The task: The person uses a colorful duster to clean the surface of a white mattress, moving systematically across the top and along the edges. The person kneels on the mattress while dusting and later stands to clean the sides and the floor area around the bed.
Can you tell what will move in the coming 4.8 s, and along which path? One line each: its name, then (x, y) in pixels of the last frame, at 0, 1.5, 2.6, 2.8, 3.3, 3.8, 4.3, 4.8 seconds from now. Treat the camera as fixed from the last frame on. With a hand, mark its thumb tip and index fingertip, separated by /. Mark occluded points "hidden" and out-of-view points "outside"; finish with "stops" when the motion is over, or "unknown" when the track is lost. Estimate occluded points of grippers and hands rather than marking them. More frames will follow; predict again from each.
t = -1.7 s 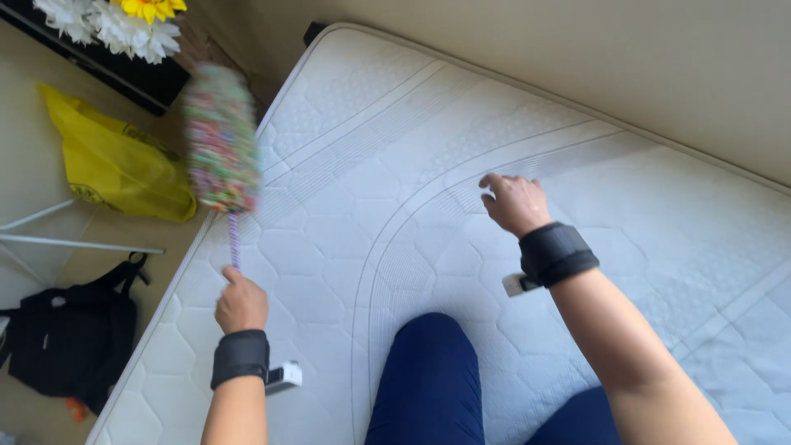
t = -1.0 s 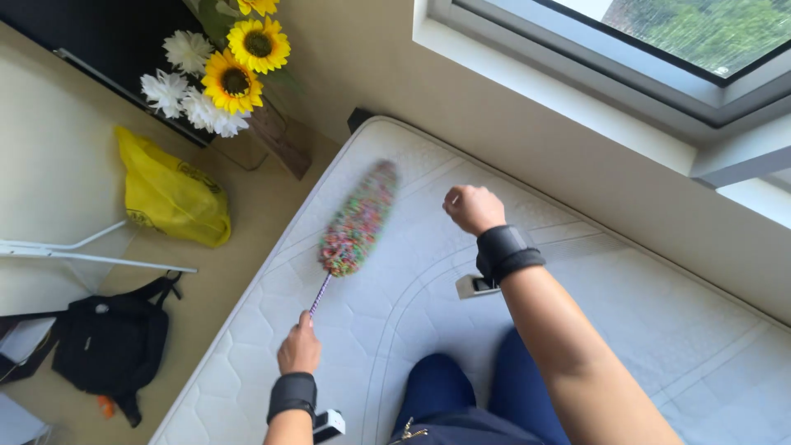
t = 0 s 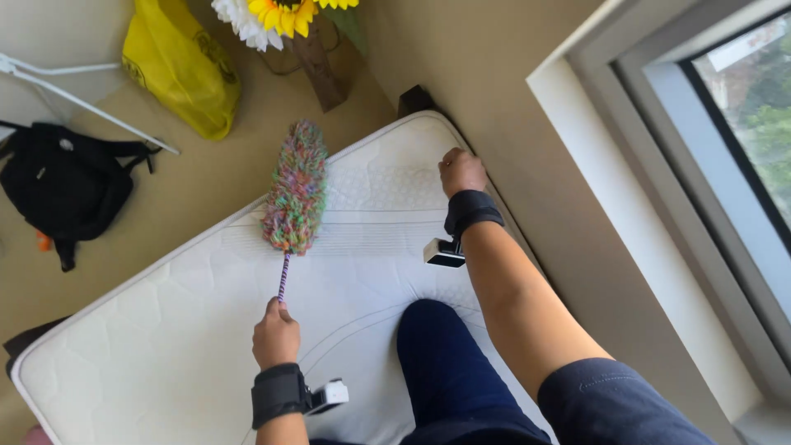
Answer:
multicolored duster with purple striped handle: (295, 198) (249, 201) (279, 245) (186, 204) (261, 269) (318, 177) (510, 357) (268, 127)
left hand: (283, 305)/(281, 303) (235, 308)/(231, 307) (177, 322)/(180, 313) (118, 318)/(123, 308) (151, 326)/(159, 316) (202, 238)/(209, 223) (427, 323)/(416, 318) (210, 217)/(206, 211)
right hand: (442, 165)/(445, 163) (357, 72)/(350, 45) (356, 206)/(357, 208) (349, 215)/(351, 217) (335, 229)/(340, 226) (412, 278)/(422, 261) (488, 406)/(518, 393) (442, 367)/(459, 352)

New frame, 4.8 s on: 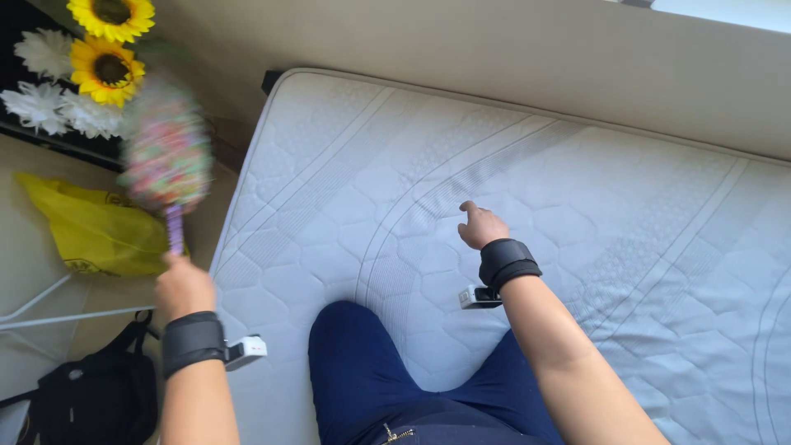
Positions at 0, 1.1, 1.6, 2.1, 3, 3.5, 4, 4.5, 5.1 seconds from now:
multicolored duster with purple striped handle: (167, 155) (393, 199) (143, 169) (497, 133) (489, 163) (489, 159) (489, 158) (487, 160) (480, 168)
left hand: (184, 259)/(181, 262) (284, 253)/(292, 241) (165, 263)/(154, 253) (391, 181)/(394, 167) (456, 257)/(448, 245) (468, 261)/(458, 249) (468, 258)/(457, 247) (467, 257)/(455, 251) (440, 265)/(431, 254)
right hand: (463, 225)/(465, 206) (456, 237)/(453, 232) (509, 235)/(509, 232) (620, 234)/(620, 232) (631, 206)/(632, 203) (616, 206)/(618, 209) (585, 182)/(588, 186) (611, 180)/(612, 179) (519, 218)/(521, 220)

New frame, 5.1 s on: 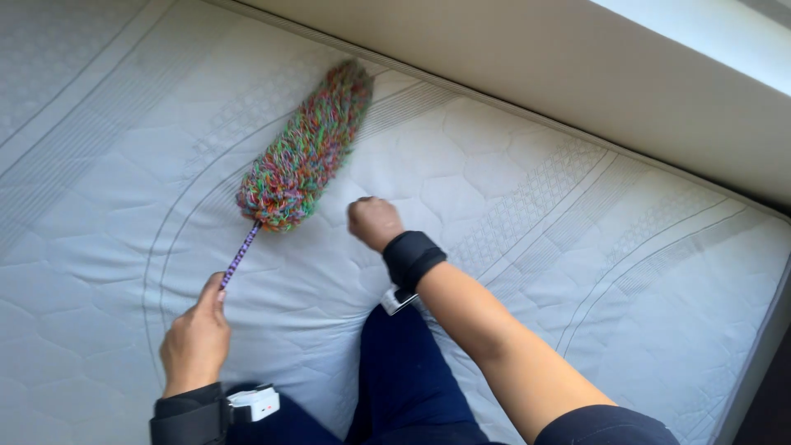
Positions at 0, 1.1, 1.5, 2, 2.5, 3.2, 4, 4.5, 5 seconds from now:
multicolored duster with purple striped handle: (300, 158) outside outside (165, 303) outside (450, 348) (455, 278) (458, 222) (393, 182)
left hand: (225, 298)/(221, 277) outside outside (20, 426)/(22, 404) outside (328, 335)/(335, 321) (4, 370)/(7, 354) (337, 333)/(329, 314) (375, 304)/(376, 271)
right hand: (354, 220)/(357, 221) (68, 293)/(46, 284) (201, 325)/(204, 289) (325, 347)/(316, 324) (326, 357)/(334, 346) (385, 376)/(385, 361) (435, 341)/(433, 325) (552, 369)/(554, 359) (524, 336)/(532, 320)

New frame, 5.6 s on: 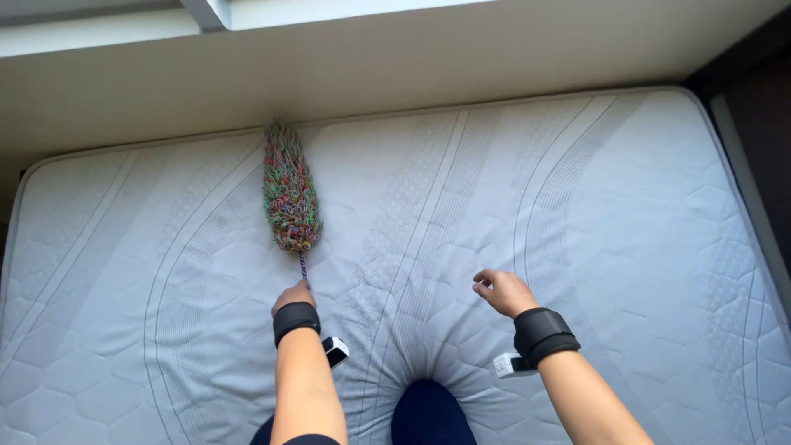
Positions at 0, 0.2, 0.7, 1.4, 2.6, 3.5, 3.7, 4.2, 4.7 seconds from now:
multicolored duster with purple striped handle: (292, 198) (296, 197) (281, 185) (174, 193) (252, 149) (243, 147) (240, 149) (234, 157) (235, 158)
left hand: (302, 288)/(301, 285) (326, 308)/(326, 298) (234, 279)/(244, 269) (131, 223)/(128, 228) (178, 232)/(187, 241) (155, 223)/(167, 236) (168, 232)/(176, 244) (175, 247)/(179, 256) (168, 249)/(177, 259)
right hand: (474, 286)/(477, 279) (452, 279)/(453, 271) (372, 272)/(378, 264) (350, 213)/(361, 215) (412, 144)/(413, 145) (365, 206)/(371, 203) (380, 171)/(387, 172) (384, 170)/(385, 171) (383, 196)/(390, 197)

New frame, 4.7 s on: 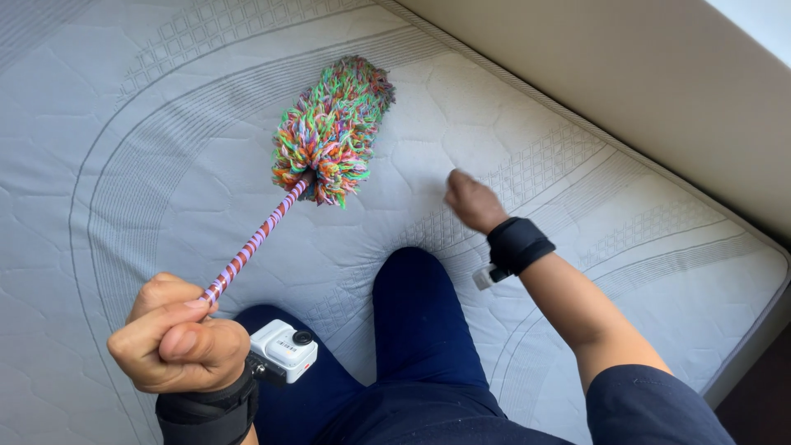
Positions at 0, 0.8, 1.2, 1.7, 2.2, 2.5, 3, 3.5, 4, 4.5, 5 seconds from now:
multicolored duster with purple striped handle: (326, 145) (321, 154) (317, 152) (307, 160) (300, 156) (300, 150) (288, 159) (281, 150) (295, 150) stops
left hand: (170, 332)/(174, 307) (189, 337)/(188, 315) (175, 326)/(178, 307) (175, 329)/(176, 311) (177, 330)/(177, 313) (171, 325)/(173, 308) (163, 323)/(165, 305) (151, 311)/(154, 296) (148, 322)/(152, 306) stops
right hand: (449, 189)/(453, 190) (450, 174)/(455, 178) (397, 231)/(399, 228) (429, 154)/(430, 152) (422, 151)/(425, 153) (373, 221)/(376, 216) (393, 140)/(392, 135) (364, 223)/(367, 217) (481, 118)/(482, 111) (462, 100)/(464, 102) (428, 160)/(419, 142)

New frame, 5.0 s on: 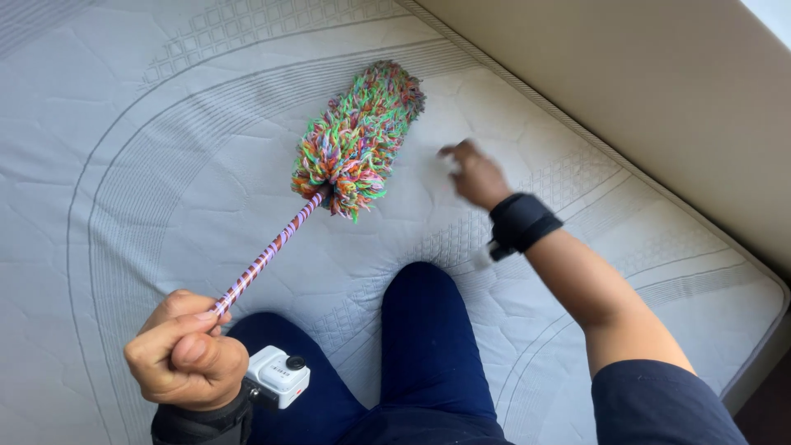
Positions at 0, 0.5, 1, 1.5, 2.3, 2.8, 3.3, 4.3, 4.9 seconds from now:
multicolored duster with purple striped handle: (350, 152) (313, 163) (271, 138) (187, 88) (204, 79) (201, 85) (263, 75) (304, 68) (312, 82)
left hand: (186, 337)/(185, 317) (163, 323)/(146, 319) (133, 318)/(127, 319) (231, 240)/(213, 226) (253, 230)/(232, 217) (250, 235)/(227, 220) (286, 229)/(268, 212) (318, 231)/(310, 226) (332, 230)/(319, 219)
right hand: (451, 176)/(442, 158) (474, 127)/(476, 126) (403, 215)/(405, 209) (485, 141)/(487, 130) (405, 217)/(415, 216) (479, 125)/(480, 121) (394, 195)/(399, 195) (378, 214)/(383, 210) (438, 104)/(438, 98)

